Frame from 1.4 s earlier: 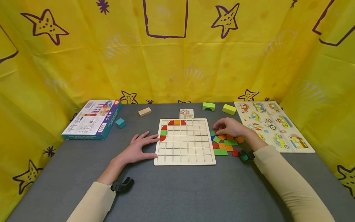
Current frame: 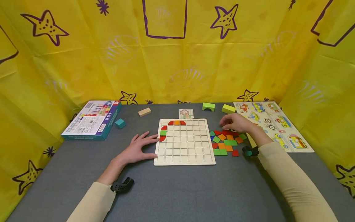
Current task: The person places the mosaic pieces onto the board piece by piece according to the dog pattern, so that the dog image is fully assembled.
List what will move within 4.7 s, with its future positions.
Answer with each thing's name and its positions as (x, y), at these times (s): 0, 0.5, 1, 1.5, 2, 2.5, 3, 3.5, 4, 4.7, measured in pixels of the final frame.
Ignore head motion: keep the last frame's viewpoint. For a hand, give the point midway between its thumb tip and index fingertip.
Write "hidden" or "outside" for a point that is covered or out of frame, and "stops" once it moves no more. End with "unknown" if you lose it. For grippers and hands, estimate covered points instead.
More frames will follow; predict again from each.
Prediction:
white round eye piece: hidden (226, 128) (223, 125) (200, 124) (181, 125) (172, 127) stops
right hand: (220, 127) (224, 128) (220, 124) (198, 124) (180, 125) (170, 126) (167, 127) (167, 127) (182, 121) (213, 124)

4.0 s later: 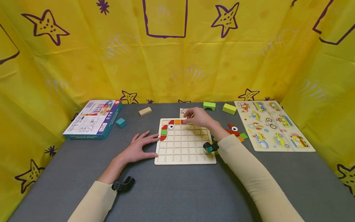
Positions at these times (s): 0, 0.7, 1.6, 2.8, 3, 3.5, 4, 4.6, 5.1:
white round eye piece: (234, 128) hidden (234, 128) (193, 121) (186, 122) (183, 125) stops
right hand: (182, 121) (214, 124) (232, 129) (192, 121) (185, 122) (181, 124) (182, 125) (182, 128) (191, 128)

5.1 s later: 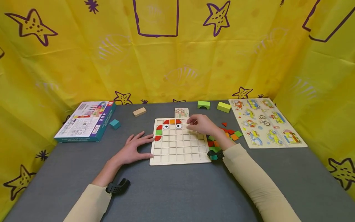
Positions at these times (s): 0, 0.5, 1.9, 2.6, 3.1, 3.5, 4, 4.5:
small red triangle piece: (225, 124) (225, 124) (225, 124) (225, 124) (225, 124) (223, 124) (222, 124) (200, 122)
right hand: (186, 127) (210, 128) (209, 131) (220, 127) (225, 125) (223, 124) (221, 124) (199, 122)

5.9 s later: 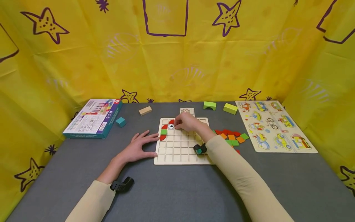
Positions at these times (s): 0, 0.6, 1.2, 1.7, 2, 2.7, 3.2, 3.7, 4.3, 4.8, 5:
red quarter-circle piece: (219, 131) (219, 131) (219, 131) (219, 131) (218, 131) (204, 131) (189, 131) (184, 132) stops
right hand: (173, 128) (191, 119) (215, 125) (215, 132) (215, 132) (201, 129) (186, 130) (179, 131) (181, 131) (191, 128) (202, 128)

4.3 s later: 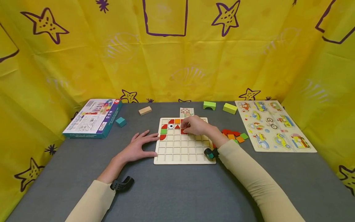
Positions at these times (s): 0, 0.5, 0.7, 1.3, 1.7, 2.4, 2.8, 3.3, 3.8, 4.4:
red quarter-circle piece: (225, 131) (225, 131) (225, 131) (225, 131) (224, 131) (216, 131) (206, 129) (191, 132) (184, 136) (183, 137)
right hand: (181, 131) (192, 128) (202, 127) (223, 130) (223, 131) (214, 128) (205, 128) (189, 131) (183, 136) (183, 137)

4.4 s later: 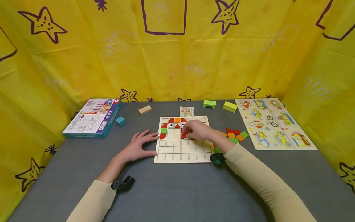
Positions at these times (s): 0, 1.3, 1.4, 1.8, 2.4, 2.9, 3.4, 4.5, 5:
red quarter-circle piece: (230, 130) (230, 130) (230, 130) (229, 130) (224, 126) (200, 125) (178, 127) (171, 131) (171, 131)
right hand: (183, 136) (221, 127) (225, 127) (228, 130) (222, 128) (197, 125) (176, 128) (166, 132) (177, 127)

